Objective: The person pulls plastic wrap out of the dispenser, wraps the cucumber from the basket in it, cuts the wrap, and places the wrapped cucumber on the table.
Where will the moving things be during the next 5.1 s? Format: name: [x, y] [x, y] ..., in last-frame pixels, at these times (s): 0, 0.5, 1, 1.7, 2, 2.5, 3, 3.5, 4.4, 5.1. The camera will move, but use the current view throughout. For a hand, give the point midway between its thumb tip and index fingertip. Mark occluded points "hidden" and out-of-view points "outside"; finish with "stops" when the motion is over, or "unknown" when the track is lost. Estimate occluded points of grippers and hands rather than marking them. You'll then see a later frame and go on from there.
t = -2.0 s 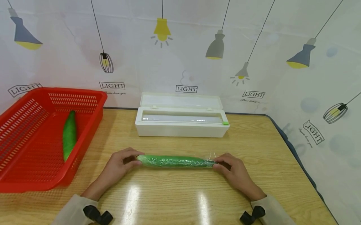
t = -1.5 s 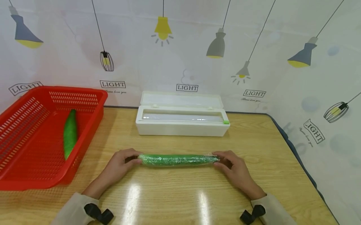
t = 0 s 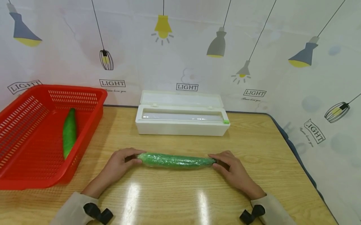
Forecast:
green cucumber in plastic wrap: [176, 161] [177, 163] [176, 161] [174, 159] [173, 158] [176, 157] [177, 157] [179, 155] [179, 149] [180, 150]
left hand: [147, 154] [149, 156] [148, 156] [147, 150] [148, 150] [144, 150] [149, 144] [149, 145] [148, 142] [151, 147]
right hand: [210, 158] [209, 161] [208, 160] [206, 158] [207, 156] [207, 157] [210, 156] [211, 153] [218, 158] [215, 149]

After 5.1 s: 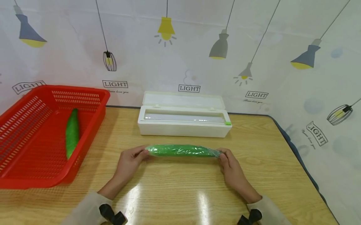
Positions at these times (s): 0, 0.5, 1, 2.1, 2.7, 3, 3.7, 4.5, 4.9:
green cucumber in plastic wrap: [182, 151] [209, 157] [226, 154] [235, 144] [238, 146] [234, 143] stops
left hand: [153, 148] [184, 164] [208, 170] [233, 166] [241, 172] [227, 161] [160, 113] [154, 114] [154, 115]
right hand: [217, 150] [239, 142] [243, 137] [236, 140] [238, 141] [240, 137] [223, 115] [219, 118] [219, 119]

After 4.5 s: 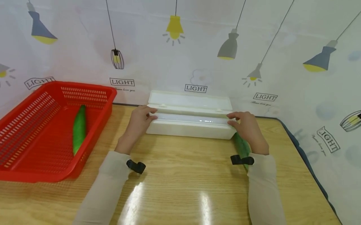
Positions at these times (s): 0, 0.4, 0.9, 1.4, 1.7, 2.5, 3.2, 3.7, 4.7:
clear plastic wrap sheet: hidden hidden [193, 118] [194, 118] [194, 117] [197, 116] [194, 113] [194, 108] [200, 94]
left hand: [159, 114] [159, 114] [162, 112] [165, 114] [164, 114] [171, 113] [165, 105] [162, 95] [162, 67]
right hand: [226, 119] [225, 120] [227, 114] [228, 113] [228, 112] [228, 111] [230, 109] [235, 100] [256, 74]

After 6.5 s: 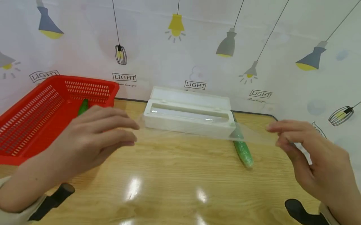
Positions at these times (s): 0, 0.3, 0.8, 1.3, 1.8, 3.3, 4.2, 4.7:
clear plastic wrap sheet: [196, 128] [191, 157] [188, 162] [187, 163] stops
left hand: [131, 141] [138, 189] [141, 204] [141, 200] [143, 202] [125, 165] [60, 94] [62, 81]
right hand: [272, 141] [250, 189] [228, 212] [221, 212] [222, 209] [219, 191] stops

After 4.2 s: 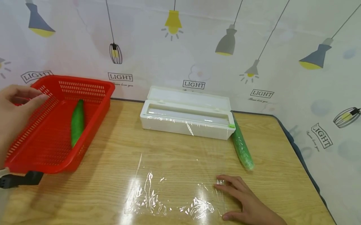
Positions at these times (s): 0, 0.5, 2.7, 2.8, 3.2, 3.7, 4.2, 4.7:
green cucumber: [77, 123] [77, 123] [77, 126] [76, 126] [73, 122] [64, 119] [69, 101] [94, 96]
left hand: [51, 95] [52, 81] [87, 119] [86, 118] [83, 113] [75, 110] [79, 97] [101, 96]

